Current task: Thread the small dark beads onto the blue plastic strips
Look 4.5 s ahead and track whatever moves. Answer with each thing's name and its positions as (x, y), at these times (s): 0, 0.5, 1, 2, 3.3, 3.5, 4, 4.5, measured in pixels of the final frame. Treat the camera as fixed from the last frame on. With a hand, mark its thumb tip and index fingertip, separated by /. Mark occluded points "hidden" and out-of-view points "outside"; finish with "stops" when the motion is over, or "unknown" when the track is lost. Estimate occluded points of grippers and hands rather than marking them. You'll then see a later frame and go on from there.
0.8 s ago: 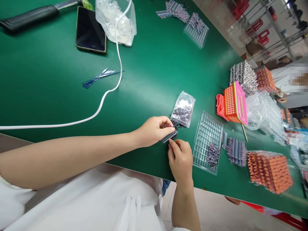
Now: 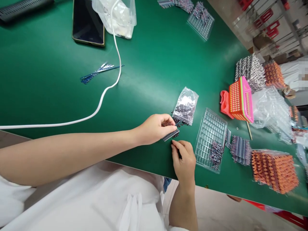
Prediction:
bunch of blue plastic strips: (171, 135) (171, 134) (171, 135) (171, 137) (179, 148) stops
left hand: (178, 128)/(174, 129) (178, 128)/(174, 129) (178, 128)/(174, 129) (179, 131)/(175, 132) (182, 148)/(180, 149) (183, 149)/(181, 150) (183, 147)/(180, 146) (185, 144)/(179, 145)
right hand: (175, 147)/(172, 141) (180, 145)/(177, 141) (179, 146)/(176, 141) (174, 141)/(171, 141) (186, 148)/(189, 145) (187, 147)/(189, 145) (185, 147)/(187, 144) (186, 148)/(186, 146)

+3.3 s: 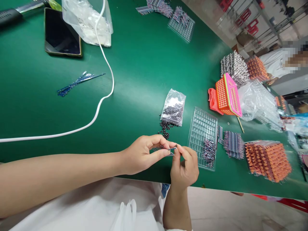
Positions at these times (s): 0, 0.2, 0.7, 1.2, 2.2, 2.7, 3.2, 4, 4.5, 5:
bunch of blue plastic strips: (167, 151) (166, 152) (166, 150) (166, 151) (164, 152) (164, 152) (161, 155) (159, 160) (159, 162) (158, 163)
single blue beaded strip: hidden hidden hidden (170, 143) (171, 140) (171, 140) (170, 140) (169, 145) (169, 147) (168, 149)
left hand: (169, 152)/(167, 153) (170, 152)/(168, 153) (170, 150)/(168, 149) (171, 147)/(166, 148) (171, 146)/(167, 146) (171, 147)/(167, 147) (170, 148)/(169, 145) (168, 154)/(165, 153) (167, 155)/(164, 156) (166, 158)/(162, 159)
right hand: (176, 150)/(177, 147) (176, 149)/(177, 147) (174, 149)/(175, 146) (175, 150)/(174, 148) (175, 151)/(173, 150) (175, 151)/(173, 151) (174, 151)/(172, 151) (171, 155)/(170, 153) (169, 156)/(169, 155) (167, 158)/(168, 156)

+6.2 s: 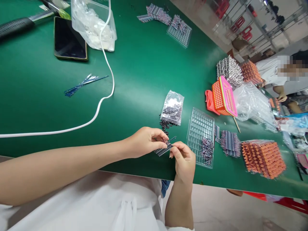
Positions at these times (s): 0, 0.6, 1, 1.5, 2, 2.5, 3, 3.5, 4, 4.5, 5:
bunch of blue plastic strips: (163, 150) (164, 158) (162, 143) (160, 132) stops
single blue beaded strip: (172, 139) (170, 152) (211, 143) hidden hidden hidden hidden hidden hidden hidden hidden
left hand: (168, 146)/(168, 143) (168, 153)/(164, 157) (170, 137)/(164, 140) (165, 126)/(161, 127) stops
right hand: (174, 147)/(172, 147) (171, 155)/(170, 155) (216, 144)/(214, 142) (206, 146)/(205, 141) (168, 145)/(163, 139) (169, 145)/(165, 141) (172, 147)/(165, 142) (171, 147)/(164, 142) (169, 148)/(162, 144) (173, 146)/(167, 142) (167, 147)/(162, 140)

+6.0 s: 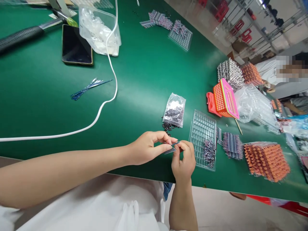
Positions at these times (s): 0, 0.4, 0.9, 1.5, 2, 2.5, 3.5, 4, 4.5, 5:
bunch of blue plastic strips: (169, 149) (171, 152) (172, 152) (171, 151) (169, 149) (168, 150) (166, 152) (166, 152) (164, 158) (163, 159)
right hand: (178, 147)/(175, 145) (178, 149)/(177, 145) (178, 149)/(179, 148) (178, 149)/(179, 146) (178, 151)/(177, 150) (177, 151)/(176, 150) (176, 152)/(175, 151) (175, 152)/(175, 151) (173, 155)/(172, 153) (172, 154)/(172, 153)

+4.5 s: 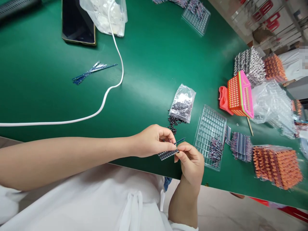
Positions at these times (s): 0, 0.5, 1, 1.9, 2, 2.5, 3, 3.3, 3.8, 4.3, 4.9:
bunch of blue plastic strips: (168, 154) (167, 155) (167, 154) (166, 155) (166, 155) (172, 148) (173, 142) (174, 144) stops
left hand: (177, 149)/(174, 147) (177, 150)/(173, 149) (176, 150)/(172, 150) (175, 150)/(170, 151) (175, 150)/(170, 151) (177, 144)/(175, 146) (176, 145)/(179, 139) (177, 146)/(178, 147) (174, 142)/(175, 147) (178, 144)/(177, 147) (178, 146)/(178, 147)

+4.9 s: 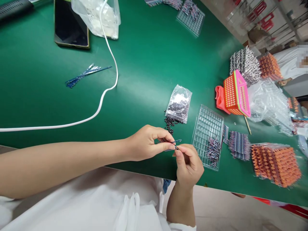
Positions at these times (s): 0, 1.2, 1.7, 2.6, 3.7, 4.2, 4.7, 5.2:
bunch of blue plastic strips: (170, 146) (170, 145) (169, 146) (169, 148) (168, 149) (167, 153) (163, 160) (162, 161)
left hand: (174, 147)/(174, 148) (173, 146)/(174, 148) (173, 146)/(174, 147) (172, 147)/(172, 149) (172, 147)/(173, 148) (172, 149)/(172, 151) (172, 155)/(169, 156) (170, 156)/(167, 158)
right hand: (177, 151)/(177, 150) (176, 151)/(176, 148) (176, 151)/(176, 149) (175, 151)/(175, 149) (175, 152)/(176, 149) (175, 153)/(175, 152) (172, 157)/(173, 155) (171, 157)/(172, 156)

